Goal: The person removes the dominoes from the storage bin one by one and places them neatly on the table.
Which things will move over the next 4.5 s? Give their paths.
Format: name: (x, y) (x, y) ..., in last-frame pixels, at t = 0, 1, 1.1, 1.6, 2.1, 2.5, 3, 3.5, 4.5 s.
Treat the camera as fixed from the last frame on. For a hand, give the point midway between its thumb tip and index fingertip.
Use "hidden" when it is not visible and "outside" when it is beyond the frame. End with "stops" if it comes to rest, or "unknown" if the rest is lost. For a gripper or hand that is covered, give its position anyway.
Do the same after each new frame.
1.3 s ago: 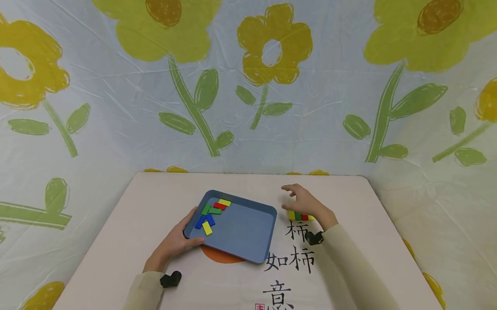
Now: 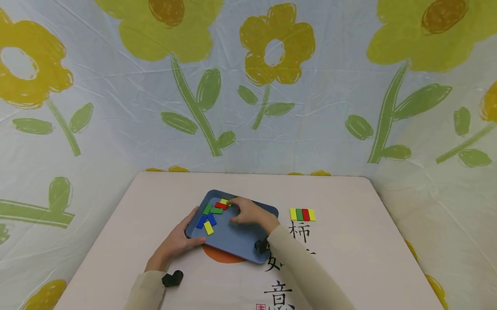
yellow domino: (225, 201) (229, 210) (229, 210) (229, 210) (232, 216) (246, 208) (278, 201) (299, 203) (318, 213)
right hand: (228, 213) (228, 214) (229, 212) (227, 212) (229, 217) (246, 210) (277, 202) (299, 206) (319, 214)

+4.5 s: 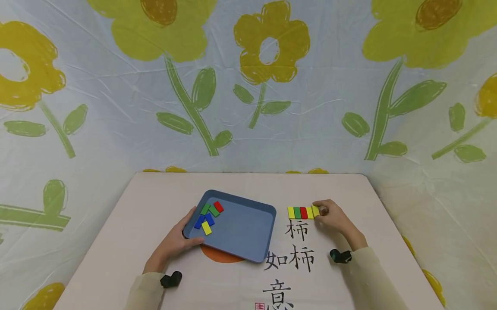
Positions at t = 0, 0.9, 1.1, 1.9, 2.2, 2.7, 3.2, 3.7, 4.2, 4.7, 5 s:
red domino: (218, 207) (218, 207) (218, 207) (218, 207) (218, 207) (218, 207) (218, 207) (218, 207) (219, 210) (221, 210) (235, 207)
right hand: (316, 212) (316, 214) (316, 214) (297, 199) (271, 194) (234, 198) (219, 208) (216, 208) (217, 212) (219, 214) (234, 210)

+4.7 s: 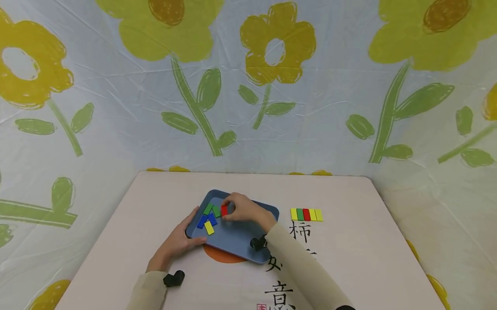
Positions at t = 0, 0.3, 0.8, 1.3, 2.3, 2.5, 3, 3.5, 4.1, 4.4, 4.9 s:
red domino: (224, 210) (239, 208) (273, 210) (306, 211) (327, 216) stops
right hand: (222, 214) (237, 210) (271, 213) (305, 214) (326, 218) (325, 218) (324, 218) (324, 218) (309, 203) (286, 198) (247, 199)

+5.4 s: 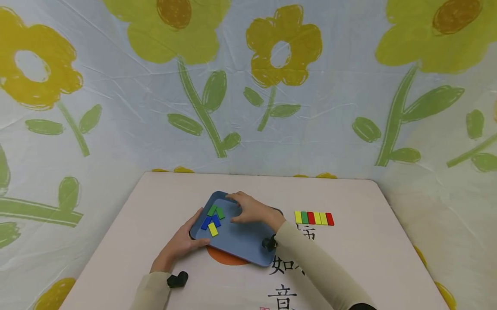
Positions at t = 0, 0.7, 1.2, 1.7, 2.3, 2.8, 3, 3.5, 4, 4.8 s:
green domino: (220, 213) (220, 213) (220, 212) (220, 213) (224, 214) (238, 209) (253, 205) (290, 204) (323, 214) (338, 218)
right hand: (228, 209) (219, 212) (219, 212) (218, 212) (221, 215) (237, 209) (250, 205) (289, 205) (323, 215) (338, 220)

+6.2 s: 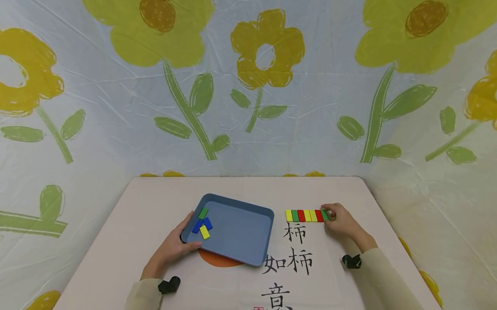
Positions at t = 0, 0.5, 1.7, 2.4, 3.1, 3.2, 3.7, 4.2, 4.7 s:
blue domino: (208, 223) (208, 223) (208, 223) (208, 223) (208, 223) (208, 223) (217, 220) (232, 215) (256, 214)
right hand: (325, 217) (316, 199) (222, 208) (208, 221) (205, 225) (206, 225) (214, 221) (230, 217) (255, 216)

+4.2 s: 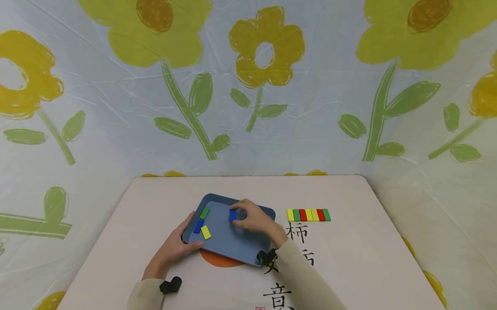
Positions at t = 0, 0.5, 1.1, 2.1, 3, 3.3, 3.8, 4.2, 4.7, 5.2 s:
blue domino: (233, 215) (257, 214) (276, 211) (316, 211) (332, 213) (333, 215) (332, 215) (332, 215) (331, 213) hidden
right hand: (231, 217) (256, 216) (275, 214) (317, 213) (332, 216) (334, 217) (332, 218) (332, 217) (330, 209) (304, 198)

